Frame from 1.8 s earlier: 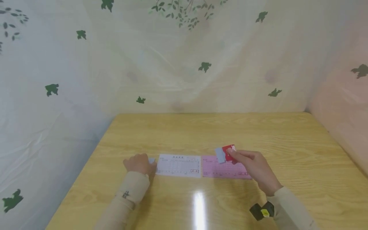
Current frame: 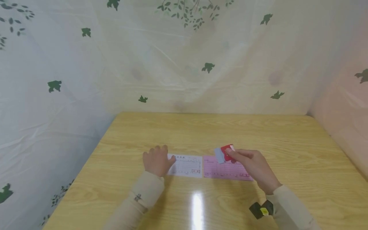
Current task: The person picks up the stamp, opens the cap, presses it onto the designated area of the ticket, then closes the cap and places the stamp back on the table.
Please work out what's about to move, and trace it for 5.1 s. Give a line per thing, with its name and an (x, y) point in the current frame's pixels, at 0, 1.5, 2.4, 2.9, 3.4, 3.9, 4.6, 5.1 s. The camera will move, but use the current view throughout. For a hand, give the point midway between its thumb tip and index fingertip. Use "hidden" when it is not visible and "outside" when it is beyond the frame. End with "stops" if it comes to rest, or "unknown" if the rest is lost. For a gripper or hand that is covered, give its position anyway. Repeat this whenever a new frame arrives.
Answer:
red stamp with grey base: (225, 153) (220, 154) (215, 154) (214, 154) (210, 155) (207, 156) (204, 158) (202, 160)
left hand: (170, 156) (179, 161) (182, 164) stops
right hand: (227, 153) (221, 152) (216, 153) (214, 152) (211, 152) (208, 155) (205, 156) (202, 159)

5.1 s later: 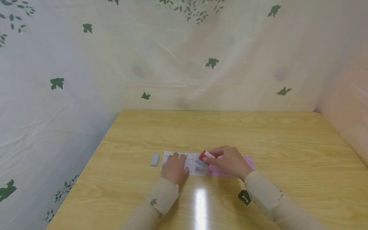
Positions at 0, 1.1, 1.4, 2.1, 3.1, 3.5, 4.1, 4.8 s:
right hand: (206, 158) (203, 161) (202, 162) (200, 165) stops

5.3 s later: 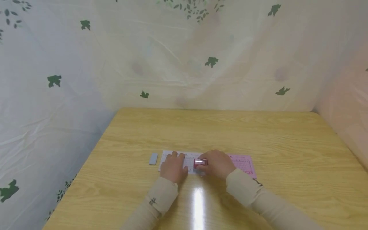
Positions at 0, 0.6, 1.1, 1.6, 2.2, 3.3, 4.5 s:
red stamp with grey base: (200, 164) (201, 163) (204, 162) (209, 162) (216, 161) (227, 162) (236, 163)
left hand: (186, 162) (186, 161) (190, 160) (194, 161) (199, 161) (207, 162) (216, 163)
right hand: (197, 166) (198, 164) (202, 162) (209, 163) (215, 164) (225, 164) (233, 164)

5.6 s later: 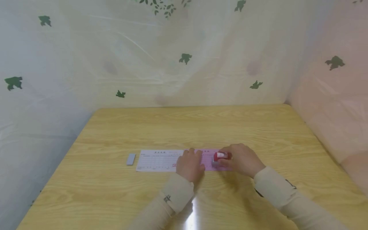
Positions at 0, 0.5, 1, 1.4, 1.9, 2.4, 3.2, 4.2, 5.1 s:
left hand: (202, 160) (203, 161) (204, 162) (204, 162) (204, 162) (204, 162) (204, 162) (204, 162) (195, 158)

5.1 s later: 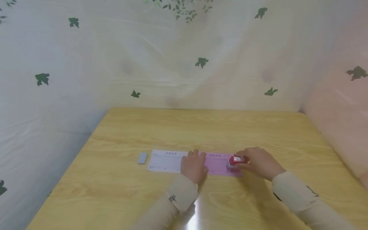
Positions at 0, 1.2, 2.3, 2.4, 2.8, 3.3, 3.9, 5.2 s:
red stamp with grey base: (235, 162) (226, 162) (221, 160) (221, 160) (220, 160) (221, 160) (222, 161) (224, 162)
left hand: (206, 162) (190, 157) (171, 154) (170, 154) (166, 154) (161, 154) (156, 156) (145, 159)
right hand: (235, 165) (226, 164) (220, 162) (220, 162) (219, 162) (219, 162) (221, 163) (223, 164)

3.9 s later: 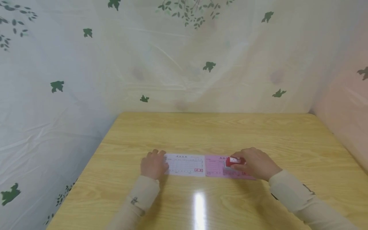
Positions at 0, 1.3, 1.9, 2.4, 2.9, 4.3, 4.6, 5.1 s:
red stamp with grey base: (233, 163) (234, 164) (235, 164) (236, 165) (235, 164) (238, 157) stops
small grey stamp cap: hidden (155, 160) (156, 161) (155, 160) (161, 160) (187, 157) (192, 157) (194, 158)
left hand: (166, 159) (156, 162) (155, 161) (155, 161) (161, 161) (189, 158) (193, 158) (197, 159)
right hand: (232, 165) (233, 166) (235, 166) (235, 167) (235, 167) (237, 158) stops

